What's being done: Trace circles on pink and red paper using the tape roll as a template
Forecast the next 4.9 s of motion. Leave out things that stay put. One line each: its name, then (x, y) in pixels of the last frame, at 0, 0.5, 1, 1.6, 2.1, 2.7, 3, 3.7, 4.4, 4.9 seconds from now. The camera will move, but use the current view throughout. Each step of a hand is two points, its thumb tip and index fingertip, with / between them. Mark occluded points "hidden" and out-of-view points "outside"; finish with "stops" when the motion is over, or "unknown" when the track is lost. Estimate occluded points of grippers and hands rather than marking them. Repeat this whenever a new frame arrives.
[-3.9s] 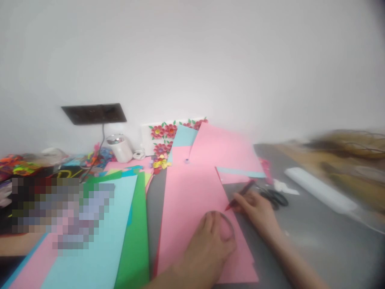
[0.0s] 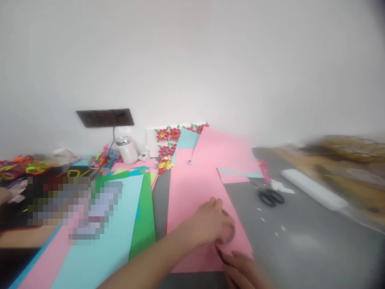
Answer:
red and black pen: hidden (219, 267) (283, 231) (194, 205) (194, 209) (222, 185) (247, 203) (256, 206) (237, 226) (252, 206)
thin tape roll ring: (221, 227) (221, 228) (222, 227) hidden hidden (220, 225) (221, 226) (245, 217) (235, 248) (246, 219)
pink paper sheet: (201, 213) (201, 213) (201, 213) (201, 213) (201, 213) (201, 213) (201, 213) (201, 213) (202, 215) (210, 202)
left hand: (225, 240)/(231, 229) (224, 233)/(231, 229) (230, 232)/(230, 235) (236, 239)/(236, 222) (238, 239)/(240, 220) (235, 234)/(232, 228) (220, 242)/(223, 225) (189, 236)/(181, 205) (188, 232)/(184, 210) (189, 233)/(185, 210)

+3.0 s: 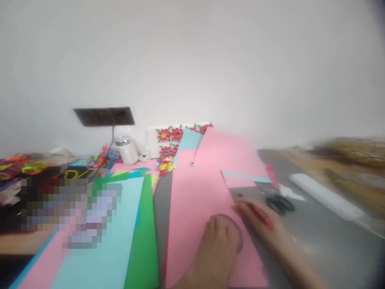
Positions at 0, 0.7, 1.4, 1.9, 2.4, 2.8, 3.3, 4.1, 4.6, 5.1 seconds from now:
red and black pen: (256, 211) (265, 215) (243, 235) (261, 214) (269, 132) (256, 133) (244, 134) (216, 182) (193, 180) (196, 181)
thin tape roll ring: (226, 234) (254, 227) (242, 259) (254, 229) (264, 145) (252, 146) (240, 147) (210, 197) (185, 196) (186, 189)
pink paper sheet: (206, 220) (206, 220) (206, 221) (215, 208) (232, 155) (228, 154) (225, 153) (228, 156) stops
left hand: (226, 253)/(228, 234) (191, 245)/(183, 210) (191, 238)/(186, 215) (192, 240)/(187, 215) (188, 242)/(186, 217) (192, 247)/(188, 218) (193, 257)/(189, 219) (194, 264)/(204, 250) (183, 215)/(189, 202) (188, 203)/(191, 191)
right hand: (240, 206)/(236, 204) (255, 212)/(250, 205) (248, 239)/(237, 233) (261, 218)/(253, 212) (267, 137)/(264, 135) unknown

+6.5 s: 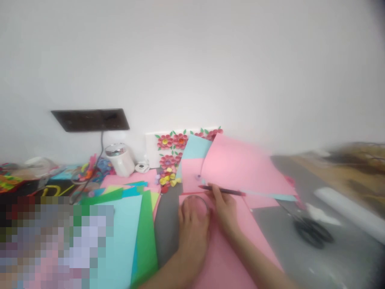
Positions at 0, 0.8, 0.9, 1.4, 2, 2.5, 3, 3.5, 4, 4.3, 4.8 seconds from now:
red and black pen: (222, 190) (206, 183) (203, 181) (192, 181) (191, 181) (185, 183) (199, 178) (219, 184) (220, 187) (218, 187) (230, 201)
left hand: (201, 222)/(208, 207) (201, 222)/(211, 205) (200, 222)/(210, 204) (198, 223)/(207, 203) (202, 223)/(206, 203) (202, 222)/(202, 201) (203, 222)/(204, 202) (207, 221)/(212, 207) (204, 219)/(207, 207) (202, 218)/(208, 214) (205, 218)/(208, 221)
right hand: (213, 184)/(205, 189) (199, 183)/(196, 191) (196, 182)/(194, 191) (189, 185)/(190, 192) (185, 184)/(189, 184) (183, 187)/(186, 185) (196, 182)/(199, 180) (215, 183)/(219, 181) (215, 190)/(219, 187) (213, 191)/(216, 188) (224, 204)/(225, 198)

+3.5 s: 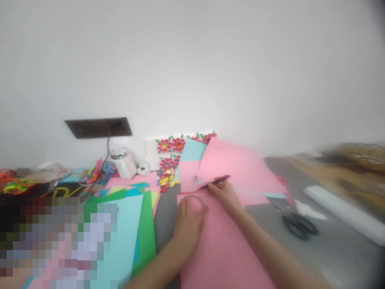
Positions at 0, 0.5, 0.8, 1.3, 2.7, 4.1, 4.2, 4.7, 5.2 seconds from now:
red and black pen: (214, 183) (213, 185) (212, 186) (223, 198) (204, 248) (195, 247) (190, 249) (190, 246) (236, 208)
left hand: (202, 217)/(207, 205) (199, 215)/(203, 205) (197, 214)/(203, 211) (200, 213)/(203, 216) (199, 213)/(201, 203) stops
right hand: (209, 183)/(213, 180) (209, 188)/(213, 186) (207, 189)/(211, 187) (218, 201)/(219, 196) (199, 245)/(189, 241) (196, 247)/(192, 254) (191, 247)/(186, 248) (195, 250)/(188, 249) (228, 211)/(225, 212)

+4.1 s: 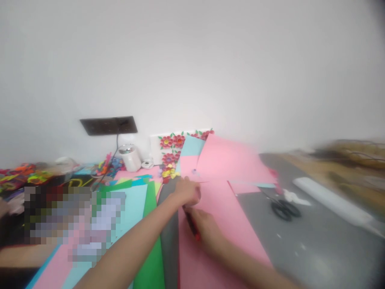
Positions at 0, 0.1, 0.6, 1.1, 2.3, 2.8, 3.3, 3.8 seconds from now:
red and black pen: (191, 223) (187, 224) (187, 224) (227, 193) (170, 182) (185, 170) (221, 176) (231, 182)
left hand: (194, 199)/(199, 191) (195, 199)/(199, 191) (194, 199)/(198, 191) (196, 197)/(198, 192) (206, 208)/(204, 201) (195, 202)/(197, 192) (188, 202)/(195, 198) (197, 202)/(200, 198)
right hand: (192, 223)/(188, 228) (188, 223)/(183, 224) (192, 227)/(185, 226) (220, 195)/(218, 197) (174, 185)/(172, 184) (187, 172)/(185, 170) (217, 174)/(218, 173) (229, 180)/(228, 180)

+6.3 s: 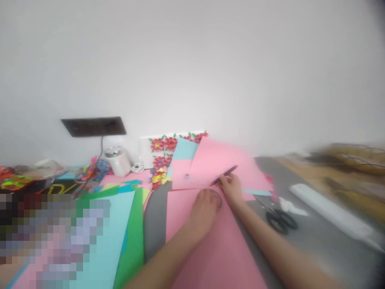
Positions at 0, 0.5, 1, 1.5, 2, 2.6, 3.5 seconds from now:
red and black pen: (224, 176) (213, 175) (227, 178) (241, 187) (241, 190) (249, 211) (227, 222)
left hand: (212, 205)/(217, 206) (213, 207)/(216, 206) (208, 209)/(216, 206) (211, 207)/(216, 206) (211, 207)/(217, 206) (218, 202)/(217, 201) (218, 211)/(217, 198)
right hand: (219, 175)/(220, 177) (211, 176)/(213, 175) (223, 179)/(227, 181) (236, 187)/(241, 186) (236, 192)/(238, 189) (237, 209)/(238, 207) (220, 221)/(221, 218)

